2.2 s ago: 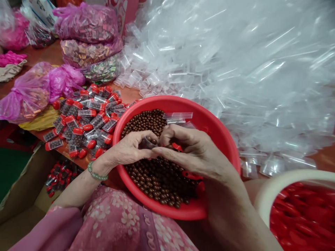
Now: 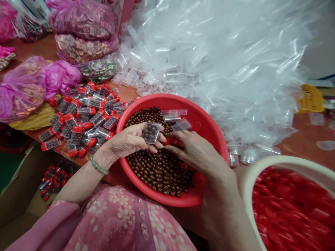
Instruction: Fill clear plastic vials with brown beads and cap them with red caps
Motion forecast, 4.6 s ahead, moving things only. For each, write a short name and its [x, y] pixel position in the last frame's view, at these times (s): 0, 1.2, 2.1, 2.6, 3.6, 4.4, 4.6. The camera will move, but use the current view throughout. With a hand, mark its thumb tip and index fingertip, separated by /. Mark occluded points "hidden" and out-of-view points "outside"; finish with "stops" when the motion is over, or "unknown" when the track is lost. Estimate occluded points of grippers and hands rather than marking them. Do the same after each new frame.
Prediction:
clear plastic vial: [151, 133] [154, 141] [146, 135] [149, 137] [140, 133] [140, 130] [141, 128]
red flip cap: hidden [161, 125] [172, 125] [160, 133] [157, 136] [164, 131] [161, 127]
left hand: [149, 149]/[163, 130] [161, 145]/[161, 149] [163, 143]/[159, 138] [164, 146]/[162, 143] [161, 143]/[164, 133] [162, 133]/[159, 129] [164, 132]/[158, 131]
right hand: [164, 144]/[166, 139] [152, 133]/[160, 136] [167, 133]/[171, 143] [170, 136]/[156, 126] [161, 140]/[160, 154] [176, 136]/[170, 132] [167, 131]/[165, 124]

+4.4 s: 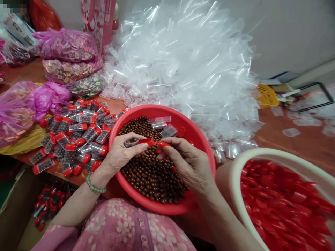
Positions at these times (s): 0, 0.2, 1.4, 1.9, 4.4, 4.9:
clear plastic vial: [131, 144] [132, 143] [136, 147] [137, 148] [89, 130] [92, 127]
red flip cap: [153, 143] [149, 139] [139, 139] [139, 141] [94, 125] [97, 123]
left hand: [151, 145]/[148, 141] [152, 145]/[147, 144] [158, 158]/[144, 156] [158, 161]/[146, 160] [93, 127]/[105, 121] [102, 125]/[101, 118]
right hand: [163, 146]/[158, 142] [155, 143]/[152, 137] [140, 141]/[139, 138] [141, 145]/[140, 143] [160, 136]/[160, 124] [169, 119]/[170, 119]

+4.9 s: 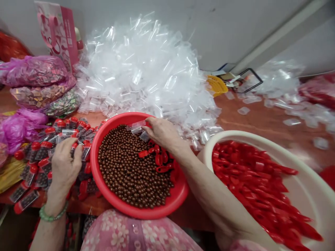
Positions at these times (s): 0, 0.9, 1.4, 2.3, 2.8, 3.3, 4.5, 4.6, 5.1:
clear plastic vial: [138, 127] [128, 139] [130, 139] [127, 165] [121, 157] [112, 149] hidden hidden [131, 172]
clear plastic vial: hidden [134, 136] [137, 134] [146, 164] [139, 166] [132, 168] [142, 168] [142, 170] [152, 167]
left hand: [80, 146]/[79, 140] [124, 145]/[123, 141] [131, 146]/[128, 144] [124, 171]/[122, 167] [123, 165]/[125, 152] [119, 160]/[118, 148] [119, 154]/[118, 155] [118, 155]/[120, 157] [128, 177]/[138, 175]
right hand: [143, 126]/[144, 125] [134, 135]/[134, 132] [138, 139]/[132, 129] [147, 168]/[146, 163] [148, 171]/[142, 175] [130, 177]/[126, 166] [142, 175]/[137, 168] [142, 175]/[136, 167] [150, 175]/[147, 166]

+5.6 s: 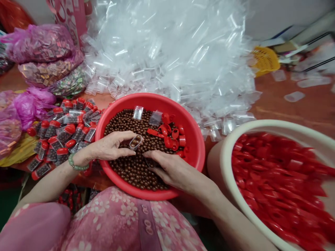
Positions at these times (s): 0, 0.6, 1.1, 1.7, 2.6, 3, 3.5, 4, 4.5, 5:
clear plastic vial: [135, 143] [130, 143] [130, 147] [128, 144] [113, 141] [117, 140] [125, 137] [116, 138] [113, 134] [114, 136]
red flip cap: hidden hidden hidden hidden [152, 135] [152, 131] [143, 127] [135, 133] [123, 132] [132, 133]
left hand: [136, 153]/[143, 145] [139, 150]/[139, 145] [137, 155]/[140, 152] [136, 152]/[138, 150] [116, 124]/[123, 135] [119, 132]/[124, 137] [141, 143]/[135, 137] [132, 140]/[128, 138] [129, 134]/[122, 133] [131, 138]/[128, 135]
right hand: [153, 165]/[142, 161] [151, 165]/[137, 163] [141, 155]/[138, 147] [129, 147]/[129, 144] [157, 126]/[156, 126] [151, 134]/[147, 130] [147, 122]/[147, 115] [139, 129]/[142, 123] [131, 141]/[120, 129] [131, 138]/[125, 127]

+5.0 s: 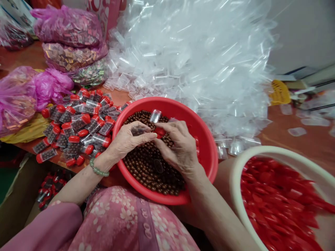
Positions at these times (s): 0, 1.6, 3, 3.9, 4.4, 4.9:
clear plastic vial: [139, 131] [146, 137] [149, 137] [145, 136] stops
red flip cap: [160, 132] [163, 127] [162, 129] [157, 130] [157, 123] [166, 126]
left hand: [160, 136]/[152, 133] [165, 147]/[158, 147] [157, 142]/[157, 142] [161, 138]/[156, 139] [160, 142]/[154, 140] [160, 145]/[154, 141]
right hand: [154, 137]/[152, 124] [165, 127]/[162, 115] [165, 130]/[169, 126] [161, 131]/[168, 127] [160, 125]/[163, 118] [168, 129]/[168, 123]

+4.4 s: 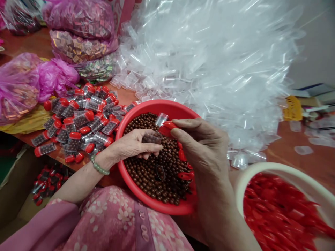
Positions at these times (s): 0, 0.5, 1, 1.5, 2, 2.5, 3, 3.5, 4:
red flip cap: [167, 128] [177, 132] [160, 125] [157, 125] [160, 129] [160, 133] [158, 130] [156, 130] [154, 135]
left hand: [168, 148]/[161, 146] [168, 152]/[160, 146] [163, 157]/[163, 151] [165, 153]/[163, 155] [169, 144]/[157, 151] [164, 148]/[159, 149] [164, 146]/[158, 145] [166, 147]/[154, 147] [159, 145]/[158, 145]
right hand: [170, 130]/[175, 124] [178, 136]/[179, 129] [165, 127]/[167, 122] [160, 125]/[162, 123] [162, 130]/[165, 129] [160, 135]/[165, 132] [159, 132]/[166, 128] [161, 128]/[161, 127] [157, 135]/[154, 133]

